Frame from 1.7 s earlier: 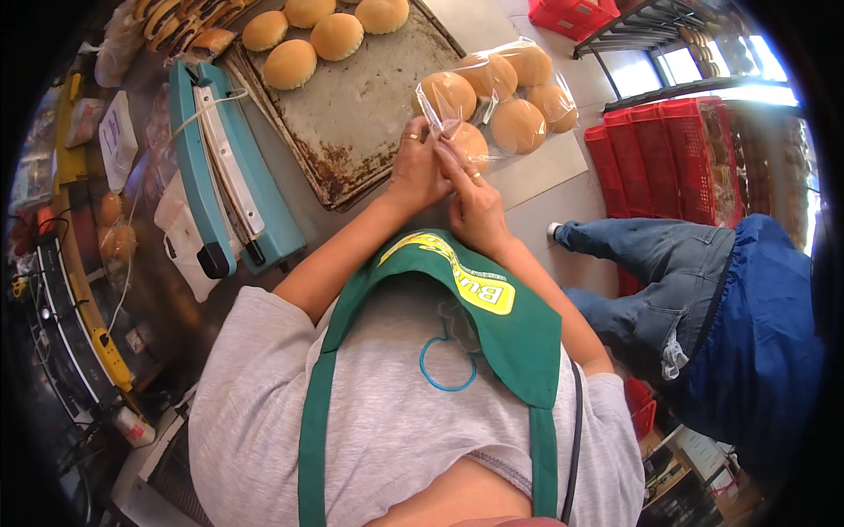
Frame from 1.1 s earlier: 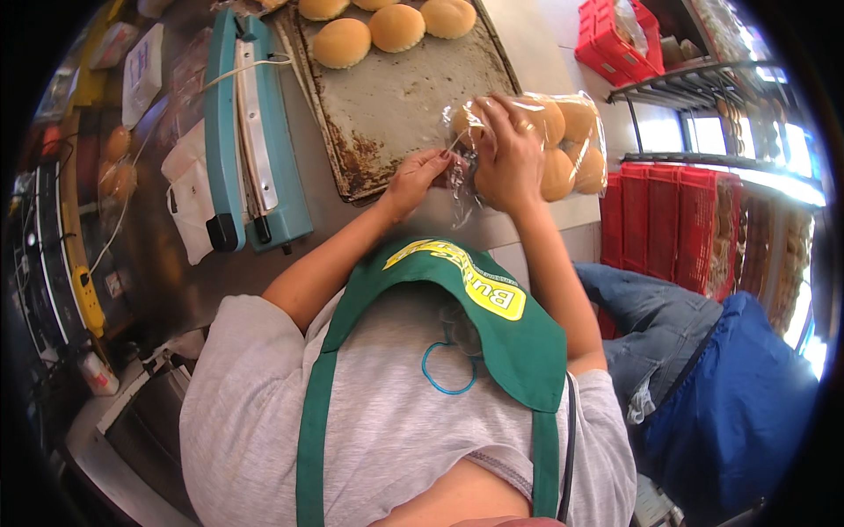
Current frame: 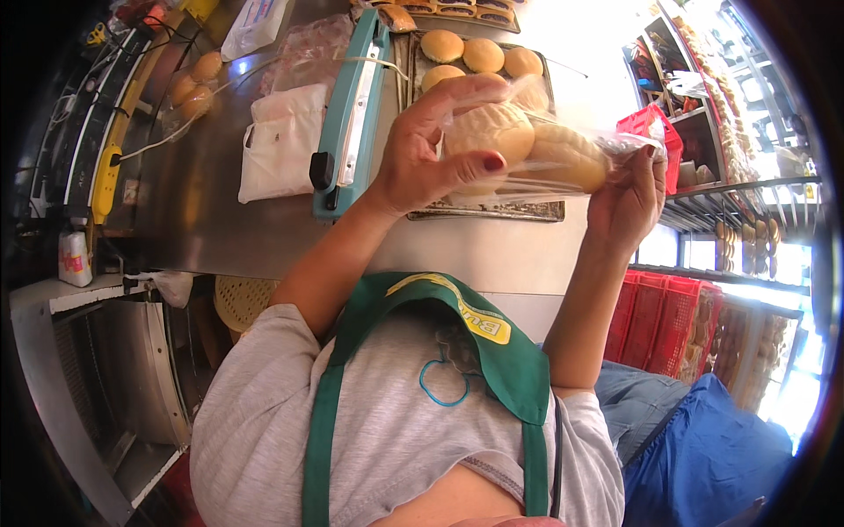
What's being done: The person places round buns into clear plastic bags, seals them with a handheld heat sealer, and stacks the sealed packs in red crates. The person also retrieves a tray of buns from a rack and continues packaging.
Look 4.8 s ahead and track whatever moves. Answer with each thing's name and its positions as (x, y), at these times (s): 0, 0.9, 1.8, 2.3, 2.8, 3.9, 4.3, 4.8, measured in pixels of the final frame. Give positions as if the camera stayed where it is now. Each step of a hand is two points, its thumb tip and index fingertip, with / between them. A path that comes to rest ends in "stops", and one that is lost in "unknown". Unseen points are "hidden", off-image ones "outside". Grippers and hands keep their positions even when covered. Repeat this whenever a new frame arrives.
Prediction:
clear bag of six buns: (534, 149) (631, 191) (249, 238) (207, 191) (239, 114) (297, 82) (303, 73) (308, 72)
left hand: (507, 172)/(495, 73) (505, 62)/(505, 116) (225, 257)/(238, 237) (207, 196)/(222, 186) (222, 125)/(232, 115) (369, 216)/(366, 205) (369, 217)/(368, 207) (367, 213)/(382, 203)
right hand: (651, 151)/(644, 148) (547, 180)/(562, 180) (367, 189)/(366, 206) (344, 161)/(347, 174) (363, 109)/(363, 115) stops

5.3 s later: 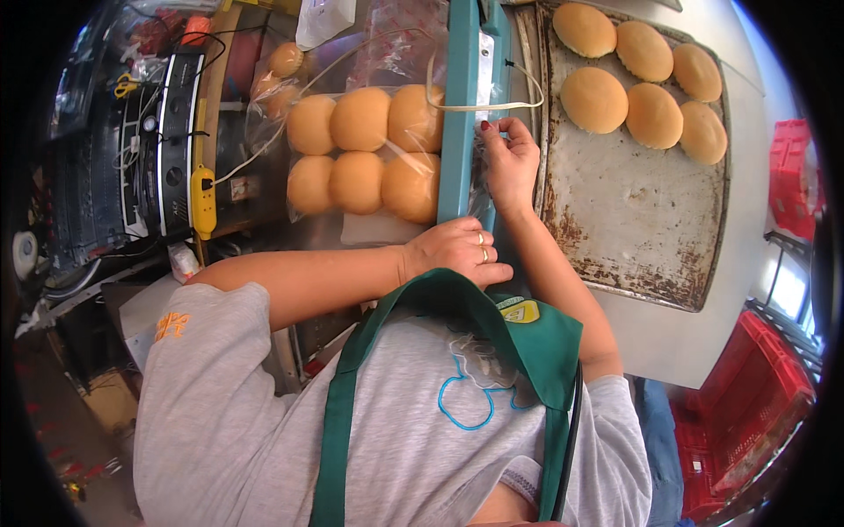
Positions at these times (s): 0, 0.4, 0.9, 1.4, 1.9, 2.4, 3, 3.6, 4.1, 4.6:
clear bag of six buns: (361, 152) (379, 138) (393, 130) (335, 159) (301, 198) (294, 200) stops
teal heat sealer: (468, 125) (481, 90) (491, 119) stops
left hand: (476, 280)/(500, 273) (474, 252)/(484, 234) (337, 155)/(343, 148) (275, 191)/(282, 179) (309, 188)/(288, 177) (416, 67)/(417, 50) (392, 71)/(393, 62) (363, 129)/(362, 130) (389, 67)/(378, 55) (376, 73)/(377, 70)
right hand: (484, 124)/(486, 133) (503, 113)/(505, 121) (487, 145)/(506, 119) (427, 251)/(423, 228) (425, 251)/(418, 233) (422, 258)/(416, 236) (425, 257)/(412, 240) (428, 251)/(413, 236) (437, 256)/(415, 241) (431, 258)/(412, 245)

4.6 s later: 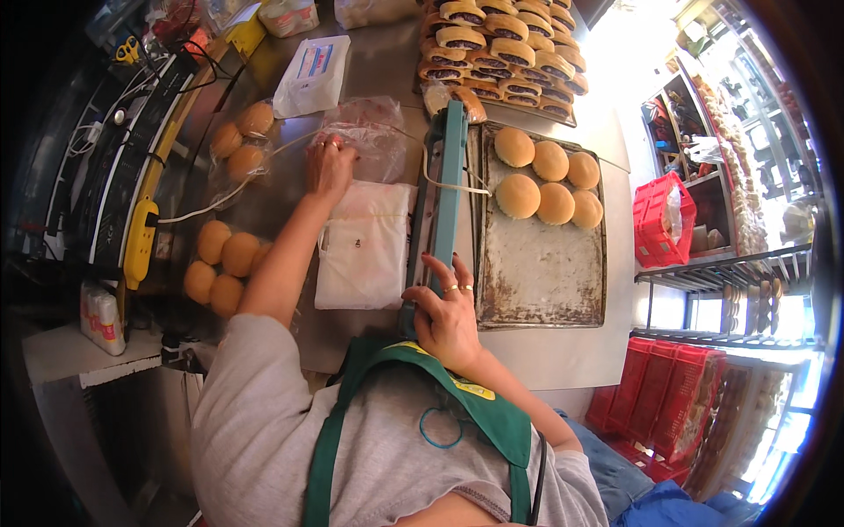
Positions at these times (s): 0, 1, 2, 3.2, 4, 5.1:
clear plastic bag: (346, 138) (556, 294) (572, 366) (544, 261) (506, 250) (634, 293)
left hand: (348, 158)/(347, 155) (527, 308)/(525, 307) (617, 330)/(592, 325) (408, 137)/(411, 160) (382, 151)/(386, 149) (553, 253)/(559, 232)
right hand: (425, 308)/(411, 296) (557, 301)/(569, 264) (597, 355)/(612, 347) (644, 338)/(623, 340) (615, 326)/(618, 317) (678, 329)/(677, 334)

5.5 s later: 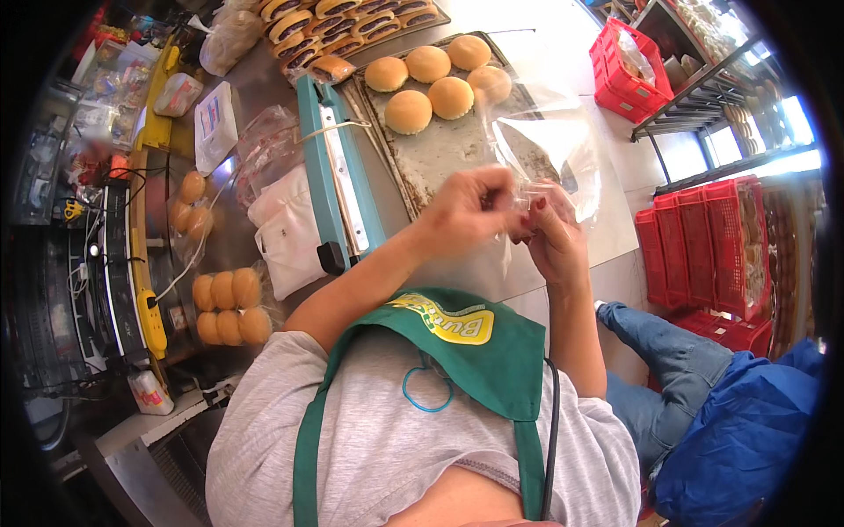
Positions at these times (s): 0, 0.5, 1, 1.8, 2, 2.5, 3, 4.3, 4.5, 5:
clear plastic bag: (541, 158) (532, 193) (542, 162) (529, 119) (538, 133) (543, 149) (527, 152) (512, 160) (517, 156) (512, 173)
round bun: (451, 97) (451, 97) (451, 97) (570, 142) (564, 140) (547, 103) stops
round bun: (407, 112) (407, 112) (407, 112) (407, 112) (407, 112) (407, 112) (452, 92) (562, 145) stops
round bun: (489, 86) (489, 86) (489, 86) (489, 86) (489, 86) (489, 86) (489, 86) (497, 87) (489, 89) (537, 121)
left hand: (518, 225)/(496, 214) (515, 181)/(519, 178) (492, 189)/(502, 177) (561, 186)/(581, 147) (565, 172)/(562, 139) (517, 186)/(525, 160) (450, 100)/(434, 74) (513, 113)/(506, 92) (503, 89)/(483, 64) (522, 107)/(541, 98)
right hand: (535, 199)/(533, 200) (560, 194)/(556, 189) (585, 215)/(587, 205) (582, 174)/(584, 122) (560, 197)/(554, 132) (554, 192)/(549, 155) (545, 190)/(542, 145) (530, 206)/(527, 171) (525, 207)/(523, 188) (533, 181)/(534, 161)

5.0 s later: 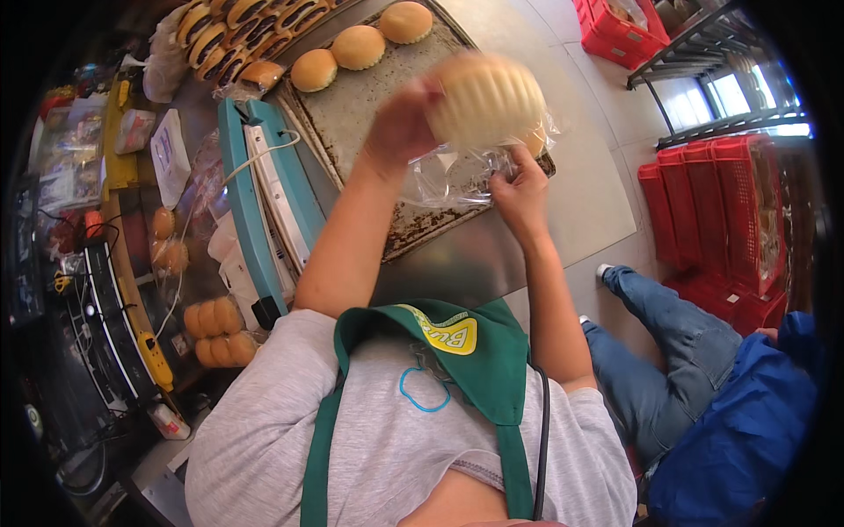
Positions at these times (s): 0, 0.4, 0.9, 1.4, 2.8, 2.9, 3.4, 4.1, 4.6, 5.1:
clear plastic bag: (468, 165) (483, 136) (475, 131) (468, 139) (480, 107) (474, 107) (471, 105) (459, 113) stops
round bun: (484, 101) (454, 122) (443, 98) stops
round bun: (357, 47) (357, 47) (364, 40) (372, 48) (486, 126) stops
round bun: (314, 70) (314, 70) (314, 70) (314, 70) (314, 70) (314, 70) (314, 53) (403, 144) stops
round bun: (405, 22) (405, 22) (405, 22) (405, 22) (405, 22) (405, 22) (405, 22) (405, 22) (410, 20) (415, 203)
left hand: (447, 98)/(482, 72) (454, 152)/(459, 130) (381, 51)/(364, 22) (388, 61)/(363, 28) (442, 168)/(454, 140) (384, 107)/(377, 86) (323, 49)/(317, 35) (373, 163)/(369, 147) (419, 30)/(388, 6) (428, 222)/(392, 185)
right hand: (494, 172)/(495, 145) (507, 198)/(496, 144) (497, 194)/(480, 163) (474, 218)/(453, 181) (486, 195)/(470, 146) (482, 192)/(461, 147) (474, 178)/(447, 130) (450, 211)/(421, 179) (450, 217)/(426, 187) (456, 211)/(436, 169)

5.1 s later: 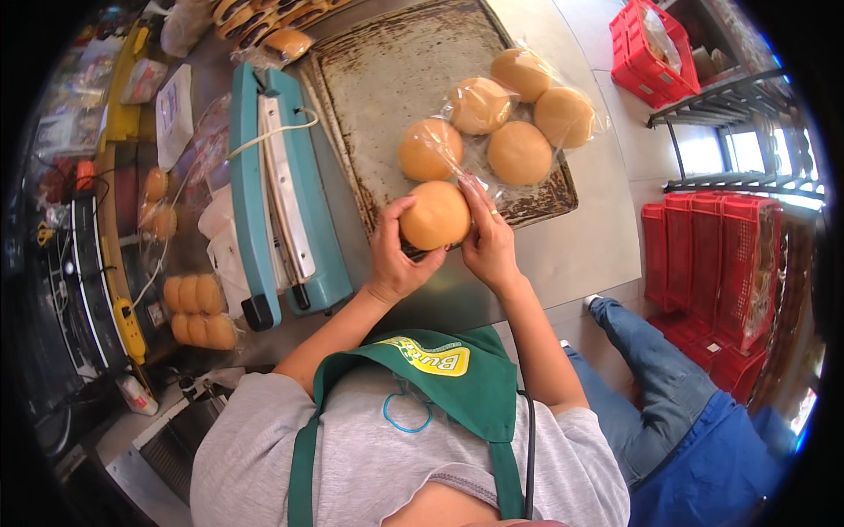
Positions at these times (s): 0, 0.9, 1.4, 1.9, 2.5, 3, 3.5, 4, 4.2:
clear plastic bag: (498, 125) (491, 139) (482, 146) (396, 215) (292, 313) (221, 399) (259, 351) (251, 302) (239, 257)
round bun: (521, 74) (525, 81) (530, 88) hidden hidden (274, 238) (210, 342) (212, 279) (202, 233)
round bun: (563, 117) (552, 133) (549, 142) hidden hidden (319, 321) (221, 402) (220, 344) (206, 294)
round bun: (479, 105) (477, 109) (478, 109) hidden hidden (270, 219) (236, 334) (244, 275) (234, 225)
round bun: (518, 153) (504, 164) (499, 159) hidden hidden (320, 401) (239, 399) (246, 341) (236, 288)
round bun: (430, 149) (426, 143) (435, 148) hidden hidden (175, 290) (278, 302) (290, 253) (279, 202)
round bun: (434, 215) (444, 205) (449, 200) hidden hidden outside (286, 377) (288, 330) (276, 278)
left hand: (443, 236)/(413, 191) (437, 228)/(443, 225) (445, 237)/(442, 234) (285, 243)/(271, 253) (245, 288)/(235, 310) (160, 340)/(173, 265) (219, 363)/(227, 338) (201, 321)/(204, 294) (187, 273)/(191, 247)
right hand: (472, 228)/(461, 182) (445, 186)/(426, 146) (395, 124)/(405, 119) (594, 81)/(561, 87) (333, 277)/(279, 206) unknown

